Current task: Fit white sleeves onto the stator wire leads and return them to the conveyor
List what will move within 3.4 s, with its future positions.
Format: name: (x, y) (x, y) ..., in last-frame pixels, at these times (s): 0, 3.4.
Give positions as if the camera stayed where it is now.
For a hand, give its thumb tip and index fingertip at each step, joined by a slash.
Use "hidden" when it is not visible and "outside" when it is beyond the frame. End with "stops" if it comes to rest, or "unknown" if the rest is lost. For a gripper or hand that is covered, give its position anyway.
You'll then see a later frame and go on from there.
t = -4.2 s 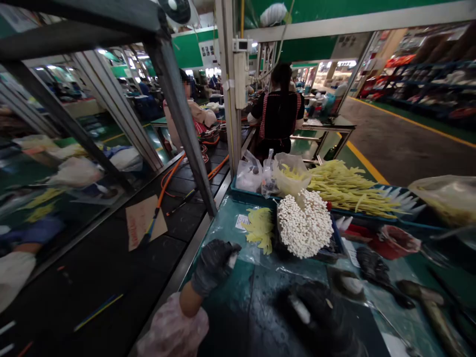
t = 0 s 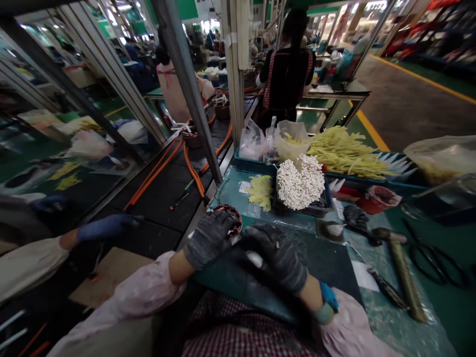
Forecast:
wound stator with white-sleeved leads and orange cable: (225, 224) (257, 243)
right hand: (249, 252)/(245, 231) (270, 262)/(264, 268)

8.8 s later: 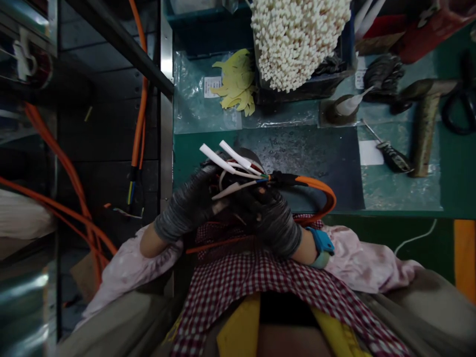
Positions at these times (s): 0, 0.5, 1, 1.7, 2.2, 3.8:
wound stator with white-sleeved leads and orange cable: (238, 178) (240, 182) (248, 190) (253, 187) (258, 181) (251, 163)
green curved circuit board: hidden hidden hidden (255, 210) (252, 205) (259, 183)
left hand: (225, 202)/(221, 165) (228, 214)/(222, 170) (247, 210)/(239, 169) (250, 210)/(255, 173) (269, 202)/(248, 166) (258, 181)/(243, 137)
right hand: (239, 208)/(221, 203) (238, 210)/(224, 207) (266, 203)/(245, 189) (263, 193)/(265, 161) (275, 194)/(269, 165) unknown

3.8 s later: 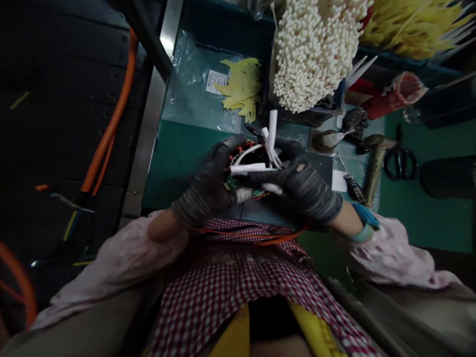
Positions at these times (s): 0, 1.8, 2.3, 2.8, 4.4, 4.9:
wound stator with white-sleeved leads and orange cable: (250, 171) (239, 162) (238, 163) (236, 160) (239, 161) (234, 159)
green curved circuit board: (254, 192) (250, 178) (250, 179) hidden (251, 177) (249, 177)
white tie string: hidden hidden (263, 199) (249, 190) (243, 188) (248, 177)
left hand: (252, 190)/(249, 143) (247, 183)/(243, 183) (250, 186)/(246, 182) (248, 186)/(249, 186) (249, 188)/(250, 181) (248, 188)/(246, 184)

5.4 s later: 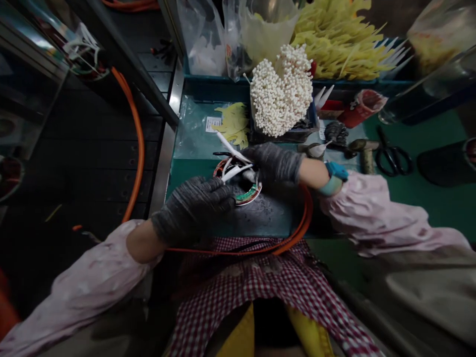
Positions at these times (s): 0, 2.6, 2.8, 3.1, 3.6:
green curved circuit board: (248, 194) (247, 182) (247, 182) hidden hidden
white tie string: hidden (245, 210) (242, 208) (241, 204) (240, 200)
left hand: (223, 200)/(230, 202) (238, 203)/(237, 194) (235, 203)/(236, 193) (240, 205)/(235, 196) (239, 204)/(239, 196)
right hand: (232, 167)/(235, 162) (271, 241)/(246, 231) (242, 213)/(235, 197) (232, 186)/(230, 187) (237, 187)/(234, 188)

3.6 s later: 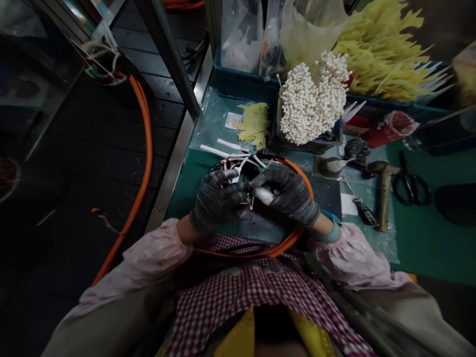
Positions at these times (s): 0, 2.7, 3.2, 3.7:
wound stator with white-sleeved leads and orange cable: (244, 180) hidden (269, 198) (279, 186)
small white glue bottle with nozzle: (335, 166) (265, 235) (294, 223) (306, 203)
white tie string: (251, 201) hidden (274, 241) (290, 226)
right hand: (251, 188)/(248, 188) (256, 236)/(252, 226) (283, 222)/(279, 210) (296, 201)/(297, 193)

